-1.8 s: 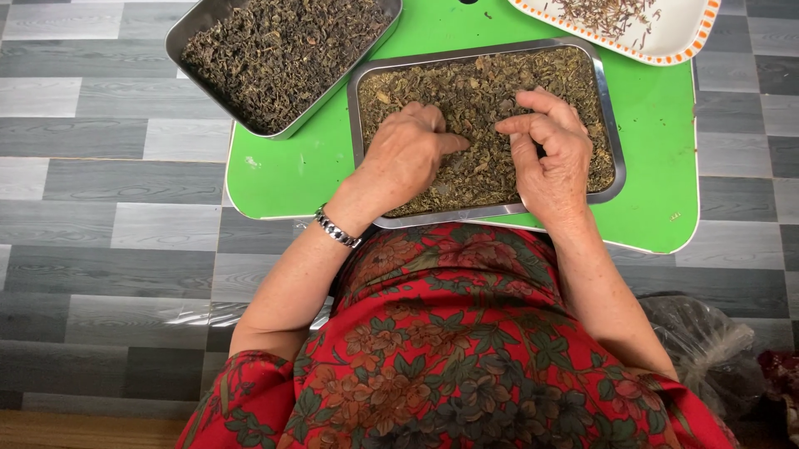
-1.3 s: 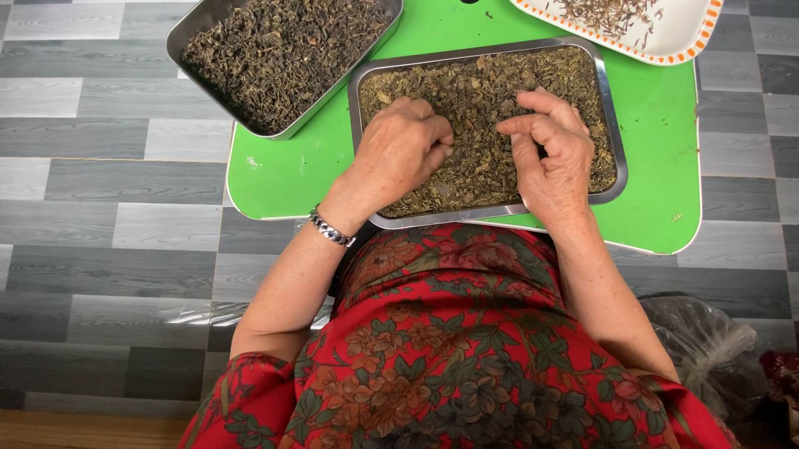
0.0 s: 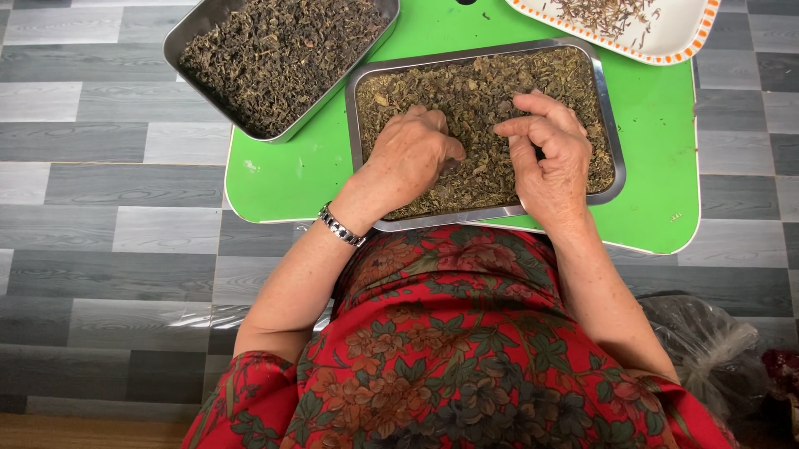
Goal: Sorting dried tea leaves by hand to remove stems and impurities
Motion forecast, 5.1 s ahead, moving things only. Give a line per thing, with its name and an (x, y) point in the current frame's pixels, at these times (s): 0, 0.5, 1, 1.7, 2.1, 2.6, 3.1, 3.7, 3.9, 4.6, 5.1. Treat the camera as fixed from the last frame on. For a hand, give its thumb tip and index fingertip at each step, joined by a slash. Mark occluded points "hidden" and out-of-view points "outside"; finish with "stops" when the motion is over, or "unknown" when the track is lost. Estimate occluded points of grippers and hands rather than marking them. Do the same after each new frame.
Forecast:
left hand: (445, 157)/(455, 160) (447, 161)/(462, 162) (431, 145)/(441, 151) (439, 170)/(452, 168) (442, 173)/(452, 170) (443, 150)/(452, 154) (360, 109)/(365, 107) (398, 131)/(403, 131) (423, 179)/(420, 146) (450, 156)/(444, 151) (439, 141)/(440, 145)
right hand: (519, 130)/(499, 130) (519, 130)/(499, 130) (519, 130)/(499, 131) (520, 130)/(498, 130) (520, 130)/(498, 131) (519, 129)/(499, 131) (518, 131)/(498, 133) (520, 129)/(497, 131) (517, 132)/(497, 132) (519, 132)/(498, 132) (510, 152)/(486, 157)

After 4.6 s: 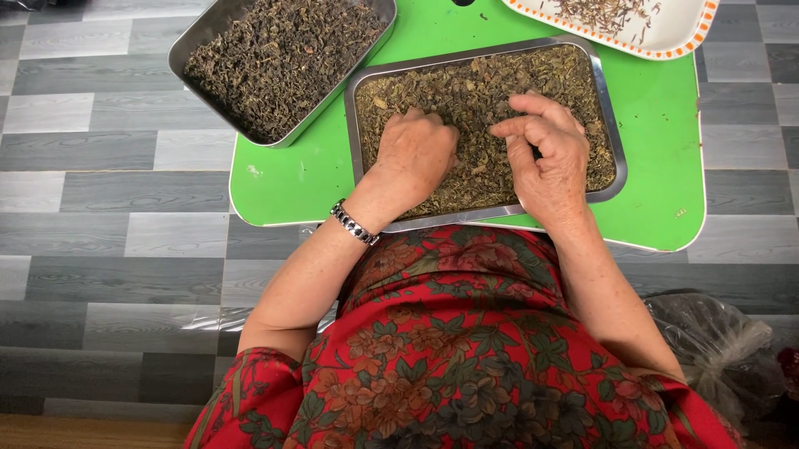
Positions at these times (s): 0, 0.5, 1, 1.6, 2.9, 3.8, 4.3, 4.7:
left hand: (449, 156)/(444, 151) (437, 143)/(438, 146) (406, 138)/(412, 144) (384, 131)/(376, 119) (401, 135)/(399, 120) (335, 105)/(329, 96) (242, 86)/(237, 67) (400, 132)/(406, 130)
right hand: (515, 131)/(495, 132) (507, 152)/(483, 157) (484, 174)/(447, 166) (518, 190)/(482, 190) (461, 139)/(458, 144) (509, 169)/(469, 187) (486, 178)/(439, 174) (487, 152)/(470, 144)

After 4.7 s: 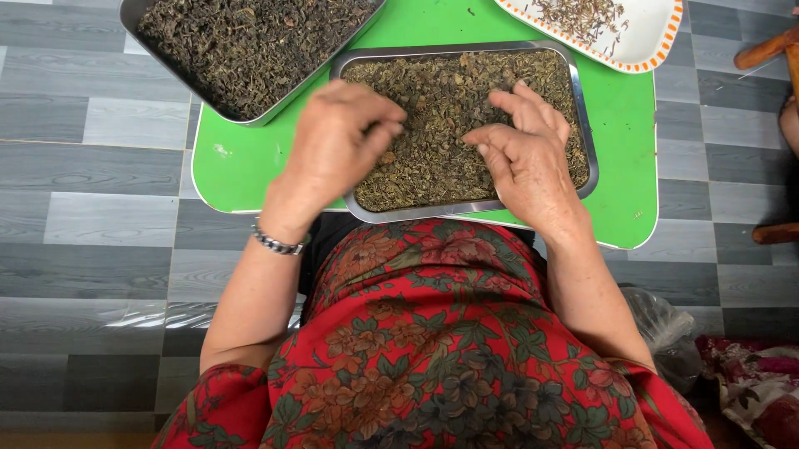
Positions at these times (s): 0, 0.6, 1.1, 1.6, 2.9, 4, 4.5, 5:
left hand: (399, 121)/(405, 119) (440, 163)/(439, 148) (430, 158)/(428, 148) (429, 147)/(434, 146) (416, 150)/(436, 146) (390, 128)/(418, 143) (377, 137)/(418, 119) (412, 144)/(431, 149)
right hand: (481, 148)/(466, 139) (477, 150)/(465, 148) (450, 172)/(450, 158) (457, 151)/(455, 152) (485, 153)/(458, 156) (474, 155)/(457, 161) (440, 153)/(433, 159) (461, 143)/(452, 144)

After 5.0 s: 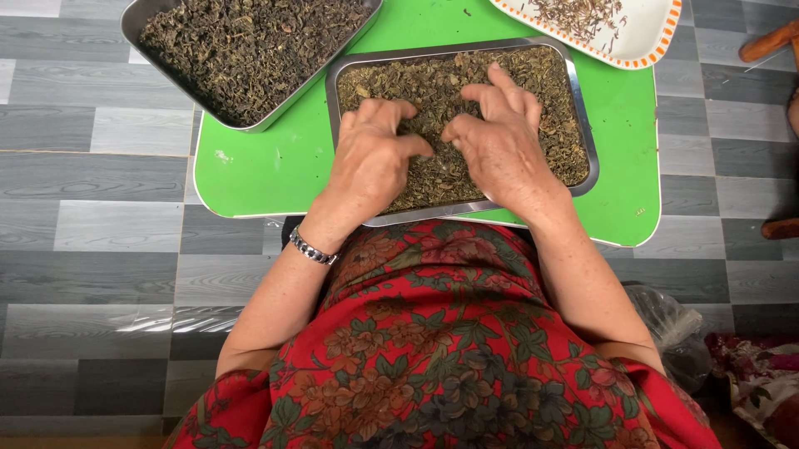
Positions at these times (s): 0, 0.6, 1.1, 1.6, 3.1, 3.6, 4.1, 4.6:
left hand: (410, 146)/(430, 150) (429, 155)/(418, 156) (427, 150)/(436, 155) (427, 163)/(435, 156) (377, 131)/(404, 126) (424, 148)/(421, 122) (437, 129)/(436, 130) (251, 52)/(252, 53)
right hand: (460, 143)/(451, 144) (466, 152)/(456, 146) (464, 151)/(455, 146) (462, 151)/(456, 149) (436, 146)/(432, 152) (445, 131)/(440, 130) (443, 129)/(436, 134) (489, 185)/(452, 188)

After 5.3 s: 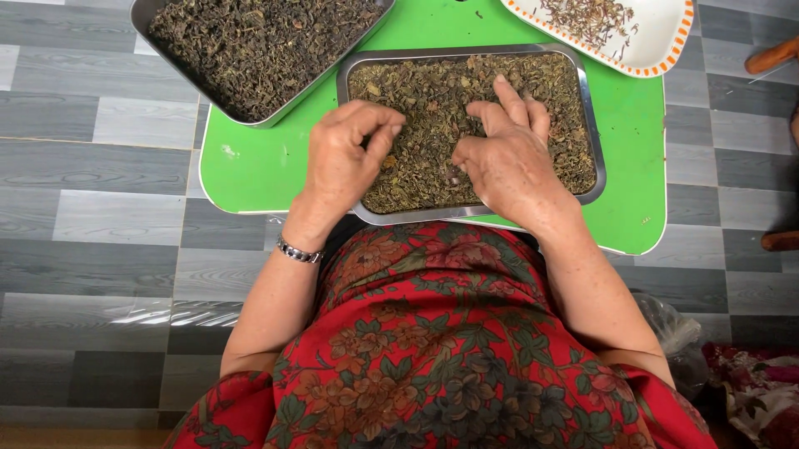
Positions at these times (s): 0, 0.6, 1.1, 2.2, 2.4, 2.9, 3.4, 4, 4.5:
small dried tea leaf piece: hidden hidden (453, 142) (448, 141) (355, 101) hidden hidden hidden hidden
left hand: (398, 123)/(402, 124) (398, 129)/(404, 130) (416, 140)/(414, 129) (442, 139)/(443, 136) (357, 98)/(346, 98) (213, 57)/(208, 43) (323, 106)/(327, 96) (432, 158)/(430, 152) (453, 155)/(448, 151)
right hand: (467, 164)/(461, 167) (457, 164)/(464, 173) (459, 146)/(460, 142) (467, 149)/(454, 137) (473, 147)/(462, 135) (475, 142)/(463, 132) (461, 156)/(439, 155) (499, 146)/(480, 145) (506, 151)/(485, 148)

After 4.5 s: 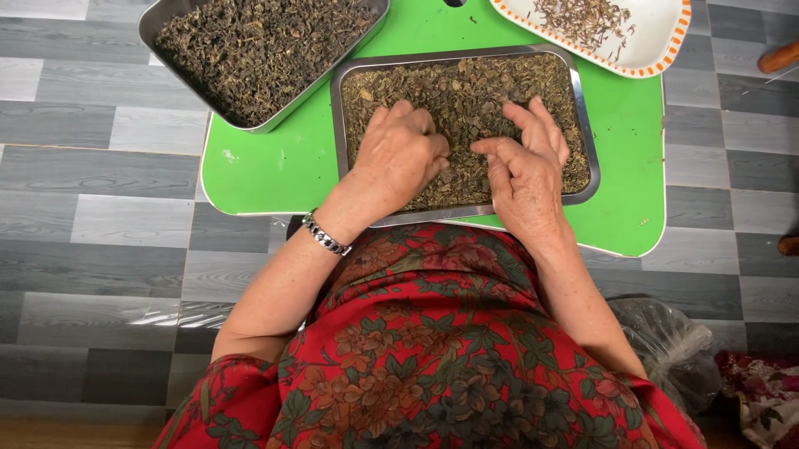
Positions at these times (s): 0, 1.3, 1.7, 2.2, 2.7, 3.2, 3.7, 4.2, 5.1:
small dried tea leaf piece: hidden (456, 142) (439, 123) (439, 130) hidden hidden hidden hidden hidden
left hand: (444, 159)/(440, 156) (447, 139)/(454, 146) (429, 119)/(437, 129) (431, 128)/(443, 137) (385, 86)/(390, 92) (341, 79)/(345, 77) (432, 171)/(439, 176) (424, 167)/(426, 171) (452, 158)/(457, 139)
right hand: (496, 155)/(475, 152) (491, 146)/(476, 141) (496, 138)/(483, 136) (493, 144)/(476, 146) (489, 147)/(477, 147) (489, 145)/(477, 145) (473, 172)/(470, 170) (461, 188)/(460, 186) (464, 142)/(460, 142)

